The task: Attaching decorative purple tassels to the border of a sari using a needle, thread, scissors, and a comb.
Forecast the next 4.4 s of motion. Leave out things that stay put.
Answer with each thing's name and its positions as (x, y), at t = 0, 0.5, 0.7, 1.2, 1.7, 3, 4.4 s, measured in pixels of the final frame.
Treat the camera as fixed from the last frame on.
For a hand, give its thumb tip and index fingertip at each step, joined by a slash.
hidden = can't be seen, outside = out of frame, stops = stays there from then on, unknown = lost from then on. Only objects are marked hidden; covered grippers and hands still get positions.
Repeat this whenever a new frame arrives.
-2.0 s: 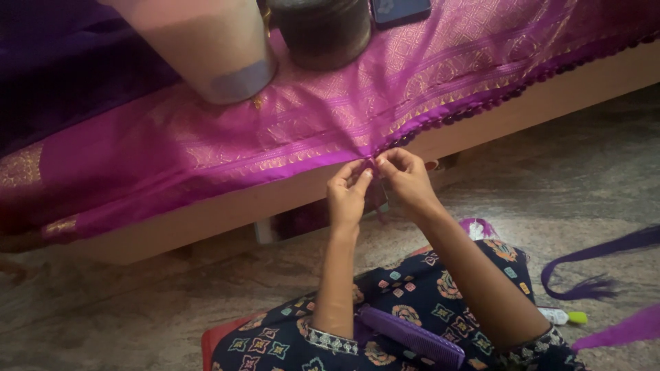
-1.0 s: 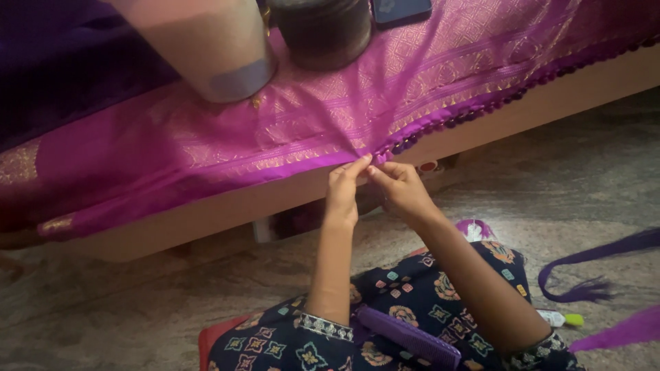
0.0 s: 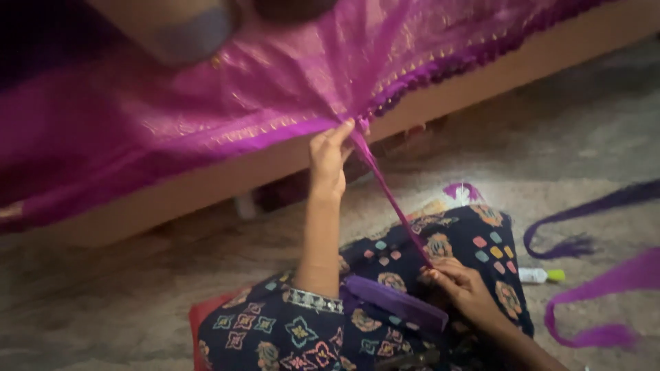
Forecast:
purple comb: (395, 302) (395, 302) (395, 302) (395, 302) (395, 302) (358, 293) (429, 109)
magenta tassel thread bundle: (390, 196) (357, 155) (359, 147) (365, 176) (352, 149) (358, 160) (357, 148)
left hand: (348, 122)/(358, 125) (346, 120)/(356, 121) (349, 123)/(358, 125) (350, 138)/(356, 136) (349, 121)/(359, 128) (341, 114)/(349, 116) (347, 109)/(352, 110)
right hand: (433, 276)/(426, 276) (467, 304)/(468, 298) (435, 257)/(435, 247) (345, 125)/(341, 131) (355, 133)/(346, 135) (374, 302)/(377, 283) (409, 128)/(400, 116)

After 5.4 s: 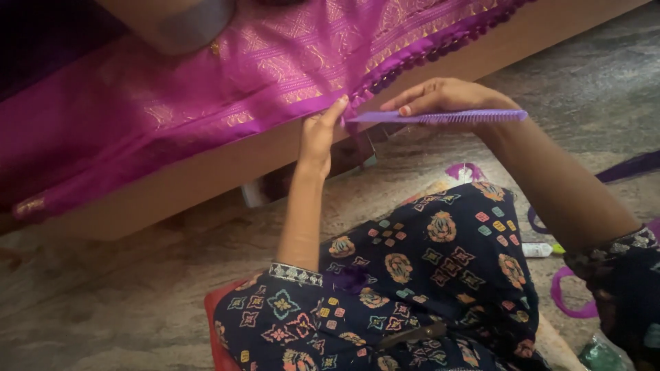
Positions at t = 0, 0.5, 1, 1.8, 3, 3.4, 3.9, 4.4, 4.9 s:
purple comb: (438, 117) (416, 253) stops
magenta tassel thread bundle: (351, 139) (357, 135) (359, 161) (353, 144) (356, 163) (356, 148) (357, 130) stops
thin gold thread: (214, 47) (214, 47) (214, 47) (214, 47) (231, 39) hidden hidden hidden (604, 224)
left hand: (343, 101)/(350, 102) (347, 108)/(357, 107) (345, 117)/(349, 116) (340, 105)/(338, 103) (345, 111)/(344, 111) (340, 107)/(325, 102) (348, 97)/(346, 97) (349, 94)/(349, 92) (346, 94)/(345, 91)
right hand: (402, 113)/(387, 111) (411, 206)/(406, 204) (341, 106)/(338, 116) (359, 119)/(352, 117) (246, 34)/(248, 31) (267, 83)/(269, 80) unknown

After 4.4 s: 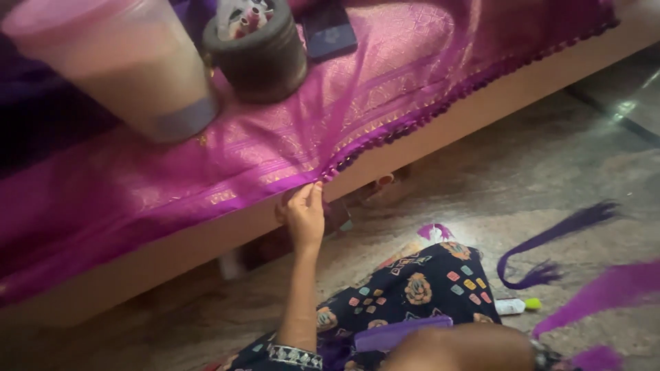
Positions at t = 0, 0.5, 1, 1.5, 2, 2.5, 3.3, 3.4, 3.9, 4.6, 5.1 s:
magenta tassel thread bundle: (328, 209) (325, 211) (323, 210) (323, 212) (324, 214) (320, 211) (324, 213) (326, 214) (333, 215) (332, 212) (339, 218)
thin gold thread: hidden (498, 359) hidden hidden hidden hidden outside (467, 359) (446, 346) (352, 220) (327, 186)
left hand: (315, 184)/(316, 180) (313, 183)/(313, 179) (310, 184)/(310, 181) (310, 185)/(309, 183) (310, 186)/(309, 183) (310, 186)/(310, 184) (312, 185)/(312, 182) (312, 184)/(312, 183) (318, 184)/(318, 182) (321, 183)/(323, 180) (324, 187)/(332, 183)

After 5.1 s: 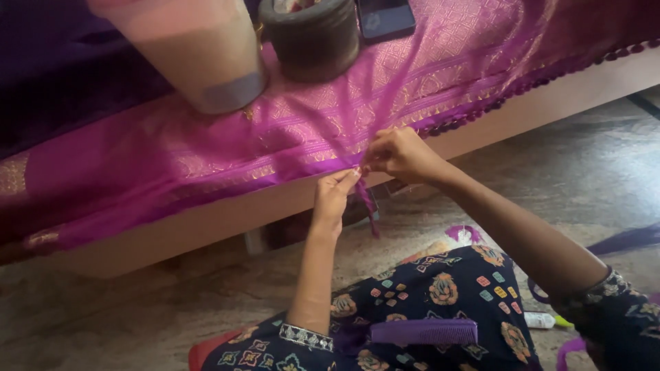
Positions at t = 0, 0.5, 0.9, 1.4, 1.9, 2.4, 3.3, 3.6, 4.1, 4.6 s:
magenta tassel thread bundle: (367, 204) (360, 195) (359, 197) (358, 199) (360, 197) (360, 197) (360, 198) (356, 194) (359, 195) (362, 195)
left hand: (356, 171)/(365, 168) (352, 169)/(355, 170) (348, 173)/(349, 171) (348, 172)/(352, 168) (348, 173)/(354, 171) (349, 173)/(348, 170) (347, 174)/(353, 173) (345, 174)/(349, 173) stops
right hand: (367, 169)/(365, 161) (354, 151)/(347, 153) (324, 162)/(330, 159) (363, 174)/(350, 166) (368, 175)/(358, 167) (330, 168)/(334, 160) (356, 178)/(352, 170) (363, 170)/(346, 158) (380, 171)/(368, 163) (355, 172)/(353, 161)

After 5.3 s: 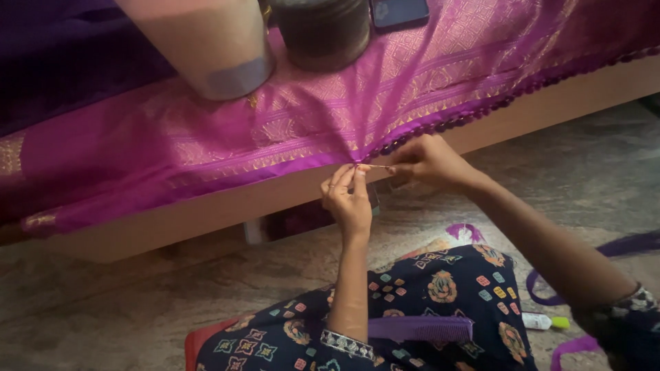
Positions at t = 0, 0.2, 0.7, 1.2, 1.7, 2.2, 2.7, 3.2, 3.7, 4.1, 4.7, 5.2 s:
magenta tassel thread bundle: (370, 194) (370, 195) (372, 195) (371, 194) hidden hidden hidden hidden hidden (381, 192) (393, 198) (392, 187)
thin gold thread: (377, 167) (381, 166) (364, 167) (370, 165) (369, 166) (368, 167) (367, 168) (370, 160) (367, 165) (368, 174) (381, 166) (384, 160)
left hand: (361, 170)/(364, 167) (361, 169)/(367, 167) (360, 169)/(365, 167) (360, 169)/(367, 169) (360, 170)/(362, 170) (363, 170)/(361, 167) (362, 169)/(367, 168) (368, 161)/(366, 162) (368, 165)/(368, 168) (376, 175)/(366, 170) (375, 160)/(374, 161) (381, 162)/(378, 159)
right hand: (392, 169)/(391, 171) (403, 169)/(398, 164) (369, 171)/(366, 164) (384, 167)/(377, 161) (359, 160)/(345, 156) (354, 167)/(348, 164) (377, 173)/(373, 165) (380, 165)/(372, 155) (375, 159)/(371, 161) (376, 161)/(371, 164) (386, 169)/(388, 169) (393, 162)/(391, 155)

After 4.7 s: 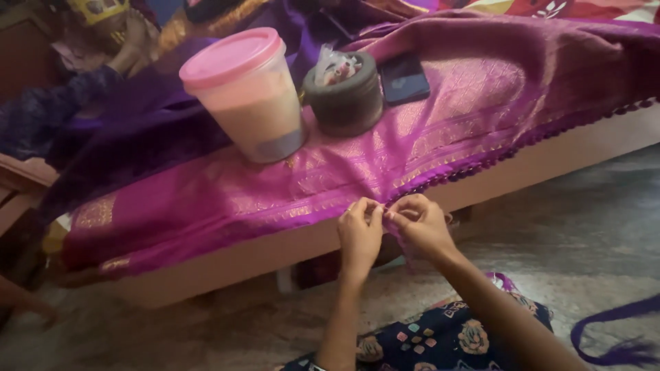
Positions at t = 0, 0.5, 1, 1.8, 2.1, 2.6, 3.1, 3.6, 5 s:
magenta tassel thread bundle: (397, 239) (395, 229) (404, 252) (399, 249) (395, 253) (398, 251) (396, 249) (394, 249) (389, 246)
right hand: (390, 213)/(392, 213) (395, 206)/(393, 201) (389, 213)/(394, 199) (397, 208)/(396, 207) (397, 208)/(400, 205) (392, 205)/(392, 199) (391, 211)/(397, 208) (390, 217)/(388, 210) (389, 215)/(387, 211)

